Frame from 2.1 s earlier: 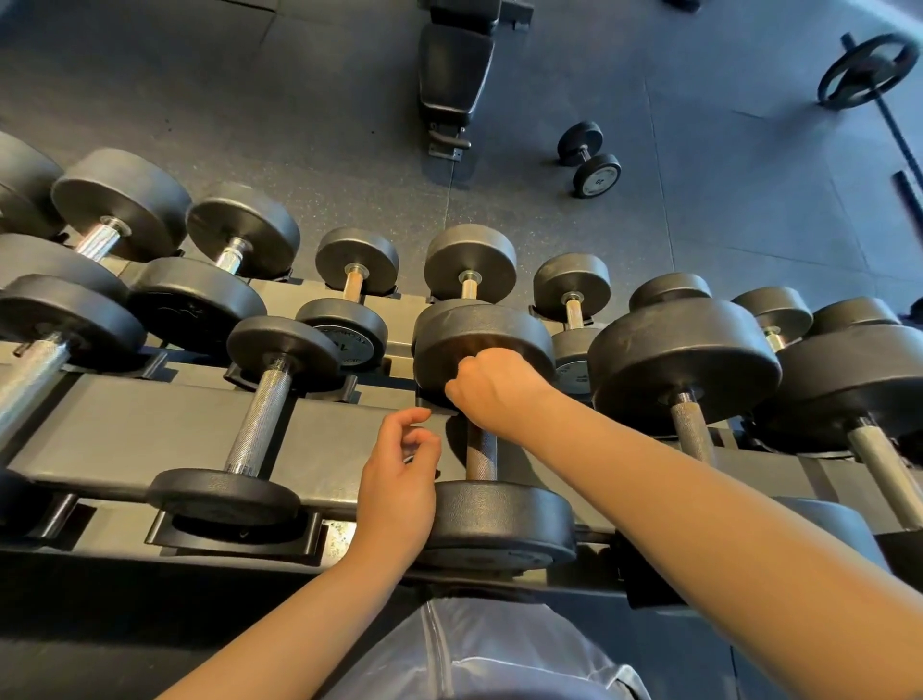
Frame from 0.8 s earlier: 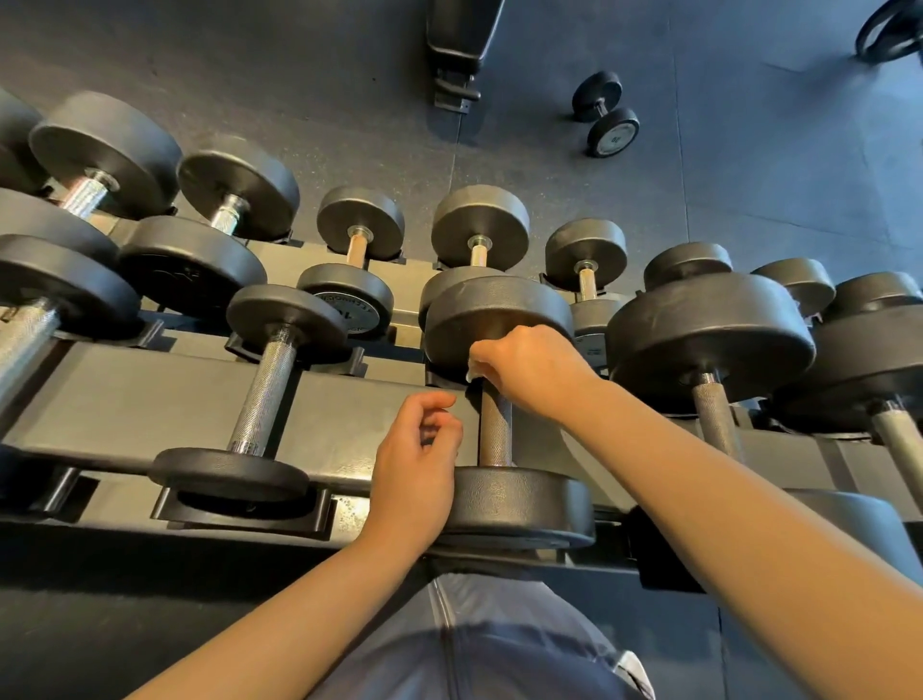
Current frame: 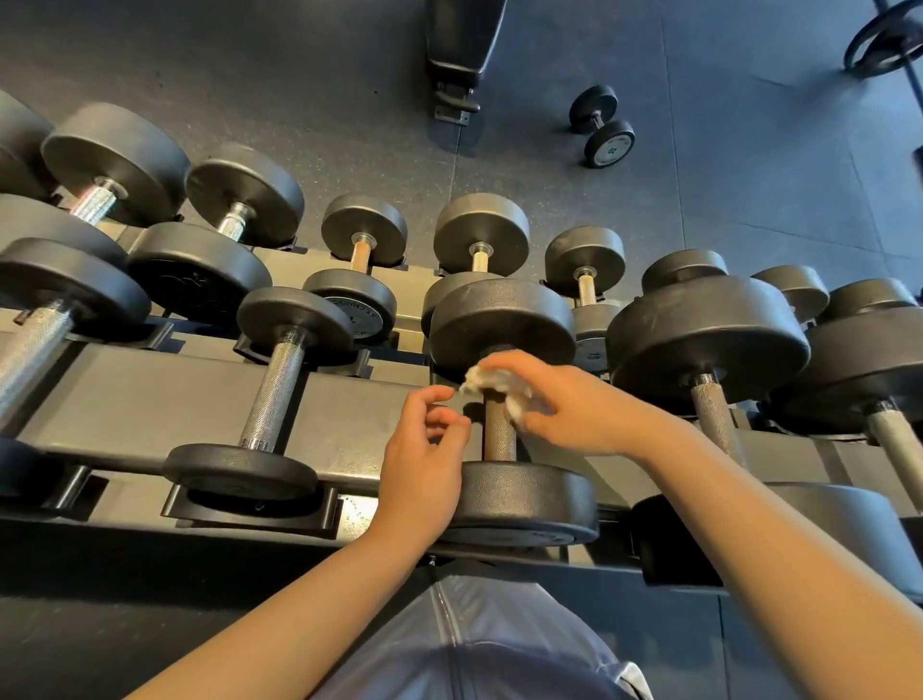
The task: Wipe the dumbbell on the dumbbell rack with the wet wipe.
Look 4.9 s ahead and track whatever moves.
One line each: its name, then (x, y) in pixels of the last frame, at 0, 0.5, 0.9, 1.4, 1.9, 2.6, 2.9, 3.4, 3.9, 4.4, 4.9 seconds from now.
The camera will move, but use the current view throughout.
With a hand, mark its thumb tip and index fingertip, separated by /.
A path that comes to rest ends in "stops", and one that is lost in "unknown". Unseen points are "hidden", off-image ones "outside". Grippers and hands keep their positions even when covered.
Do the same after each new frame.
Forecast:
white wet wipe: (495, 387) (498, 363) (500, 344) (486, 432) (484, 406) (520, 380) (527, 439) (513, 387) (522, 439) (507, 361) (473, 373)
left hand: (465, 411)/(461, 388) (465, 410)/(463, 390) (462, 411)/(463, 392) (463, 411)/(462, 391) (462, 411)/(460, 392) (461, 412)/(462, 392) (461, 413)/(462, 392) (458, 411)/(459, 393) (454, 410)/(459, 391) (448, 407)/(452, 391) (445, 411)/(452, 394)
right hand: (514, 416)/(476, 363) (477, 369)/(470, 344) (513, 352)/(492, 328) (493, 447)/(472, 453) (498, 412)/(475, 413) (511, 395)/(499, 389) (528, 459)/(521, 442) (507, 390)/(488, 375) (526, 457)/(514, 443) (510, 358)/(516, 358) (480, 377)/(465, 352)

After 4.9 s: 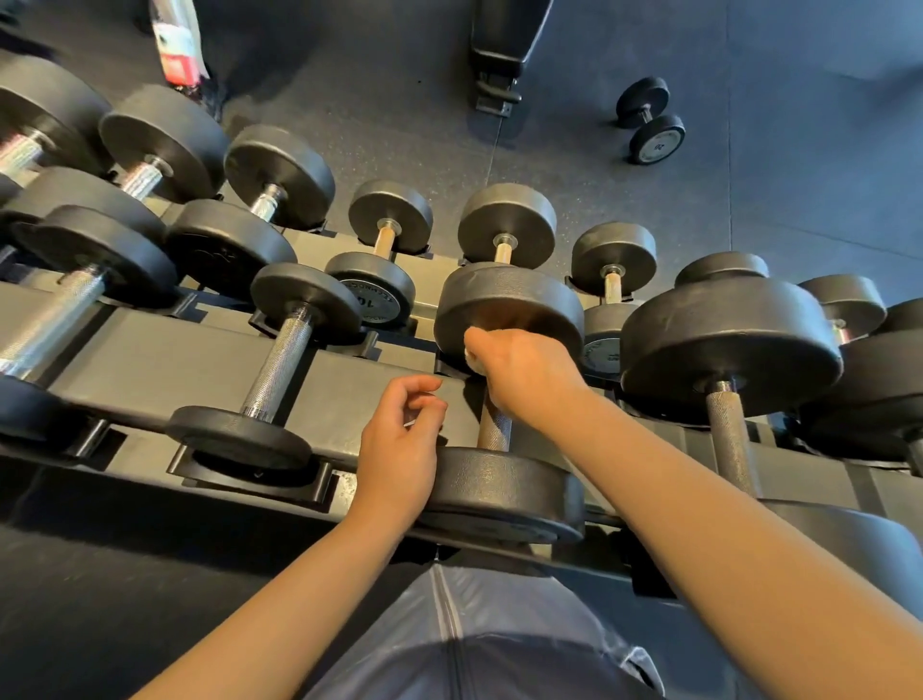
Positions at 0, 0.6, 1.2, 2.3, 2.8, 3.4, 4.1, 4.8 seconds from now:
white wet wipe: (473, 361) (518, 363) (495, 430) (260, 407) (286, 324) (290, 310) stops
left hand: (438, 395)/(445, 379) (441, 396)/(448, 381) (436, 402)/(441, 384) (235, 349)/(239, 332) (230, 359)/(235, 332) (224, 362)/(227, 337) (232, 363)/(234, 342) (229, 362)/(235, 339)
right hand: (480, 365)/(467, 339) (513, 384)/(501, 369) (488, 426)/(481, 427) (259, 412)/(244, 402) (300, 340)/(289, 320) (304, 320)/(295, 308) (315, 325)/(297, 307) (276, 330)/(279, 309)

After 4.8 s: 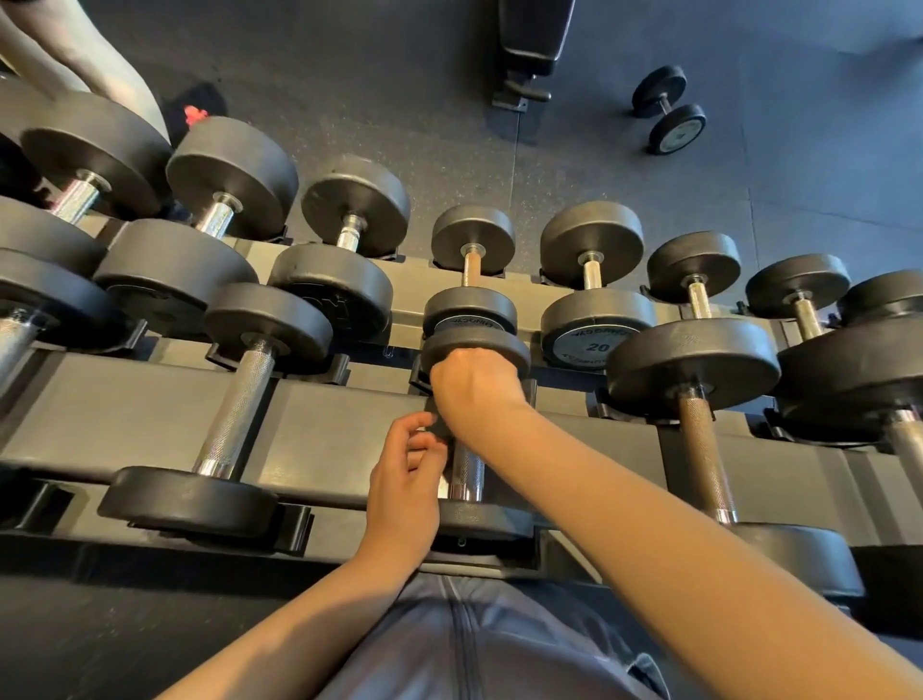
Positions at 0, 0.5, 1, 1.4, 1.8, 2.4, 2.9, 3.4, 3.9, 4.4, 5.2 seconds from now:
white wet wipe: (474, 375) (475, 376) (471, 374) (468, 373) (468, 386) (451, 472) (449, 433) (447, 479) (444, 484) (477, 475) (474, 484)
left hand: (441, 439)/(445, 414) (443, 438)/(444, 415) (439, 438)/(443, 413) (439, 439)/(445, 416) (439, 440)/(446, 417) (437, 436)/(443, 414) (425, 429)/(431, 410) (424, 427)/(427, 411) (425, 428)/(428, 414) (429, 434)/(435, 417) (398, 441)/(393, 419)
right hand: (468, 396)/(456, 370) (486, 388)/(476, 370) (465, 388)/(453, 365) (471, 389)/(454, 364) (467, 409)/(451, 382) (453, 466)/(432, 458) (451, 428)/(442, 425) (443, 481)/(445, 481) (440, 478)/(433, 475) (493, 497)/(497, 498) (441, 473)/(446, 473)

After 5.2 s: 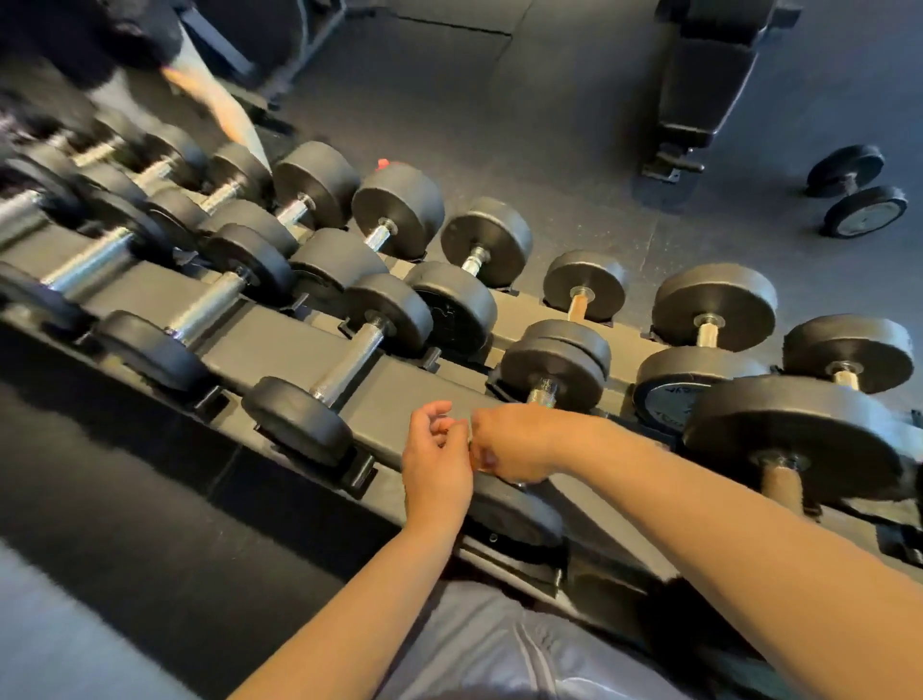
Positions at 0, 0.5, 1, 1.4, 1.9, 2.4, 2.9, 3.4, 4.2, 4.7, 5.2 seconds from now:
white wet wipe: (514, 476) (510, 479) (510, 479) (519, 483) (509, 453) (518, 408) (509, 477) (501, 451) (502, 427) (503, 412) (543, 387)
left hand: (457, 418)/(457, 398) (464, 458)/(454, 438) (468, 456)/(464, 430) (477, 453)/(484, 422) (472, 451)/(487, 425) (472, 450)/(488, 426) (474, 448)/(486, 421) (475, 447)/(489, 421) (475, 447)/(481, 415) (478, 447)/(482, 417) (519, 440)/(516, 412)
right hand: (488, 459)/(493, 464) (518, 477)/(513, 492) (510, 477)/(499, 484) (518, 484)/(515, 486) (515, 449)/(492, 447) (531, 422)/(508, 406) (510, 477)/(496, 473) (505, 448)/(497, 443) (499, 476)/(487, 478) (528, 441)/(510, 426) (551, 398)/(548, 387)

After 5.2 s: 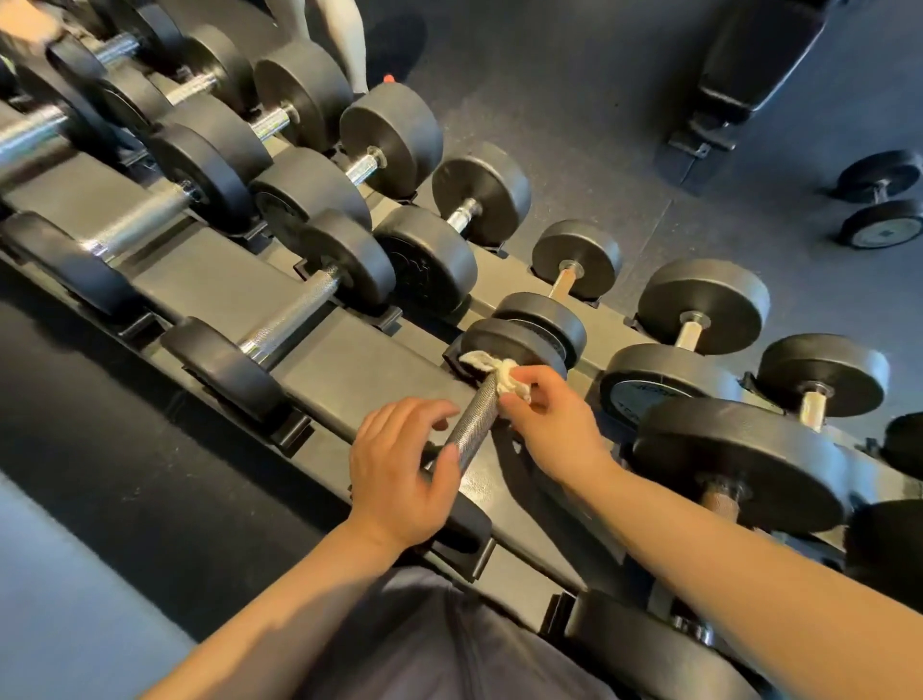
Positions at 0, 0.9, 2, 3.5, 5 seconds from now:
white wet wipe: (499, 372) (505, 386) (472, 446) (475, 388) (505, 379)
left hand: (455, 432)/(458, 401) (441, 426)/(449, 403) (418, 437)/(427, 394) (439, 323)/(463, 329) (487, 361)/(482, 332)
right hand: (504, 387)/(505, 373) (505, 382)/(502, 405) (458, 413)/(464, 425) (499, 425)/(494, 409) (537, 420)/(540, 370)

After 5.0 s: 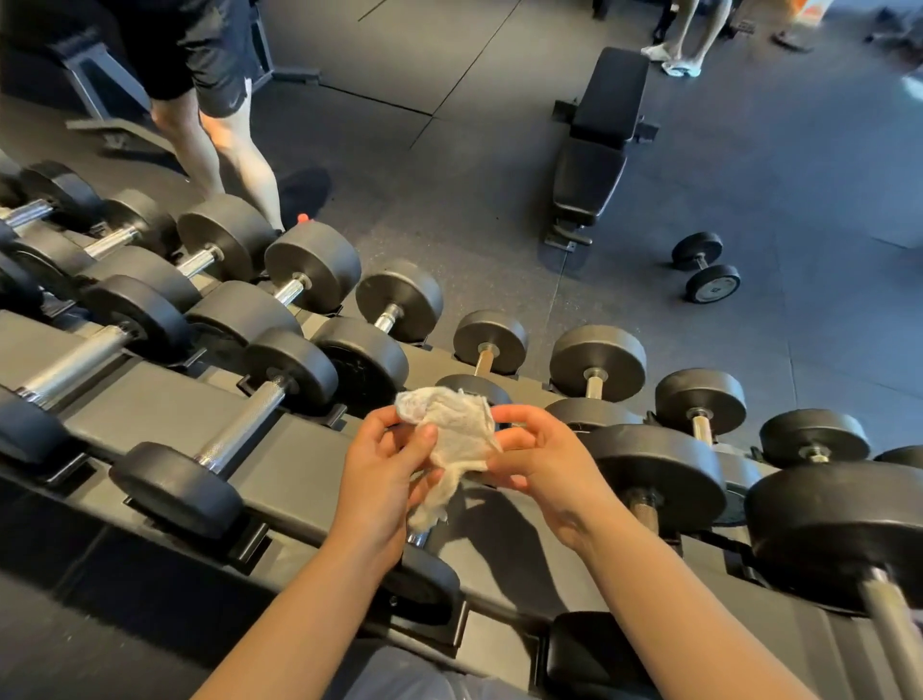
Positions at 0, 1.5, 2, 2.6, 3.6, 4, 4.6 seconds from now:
white wet wipe: (450, 436) (473, 452) (472, 473) (485, 441) (426, 458) (406, 504) (395, 527)
left hand: (433, 423)/(425, 401) (488, 505)/(465, 419) (461, 445)/(468, 453) (403, 440)/(406, 428) (346, 460)/(358, 449) (346, 466)/(339, 445) (343, 468)/(329, 441)
right hand: (482, 465)/(477, 423) (476, 484)/(462, 428) (480, 446)/(478, 444) (478, 459)/(476, 434) (446, 478)/(420, 457) (428, 503)/(405, 496) (421, 527)/(400, 524)

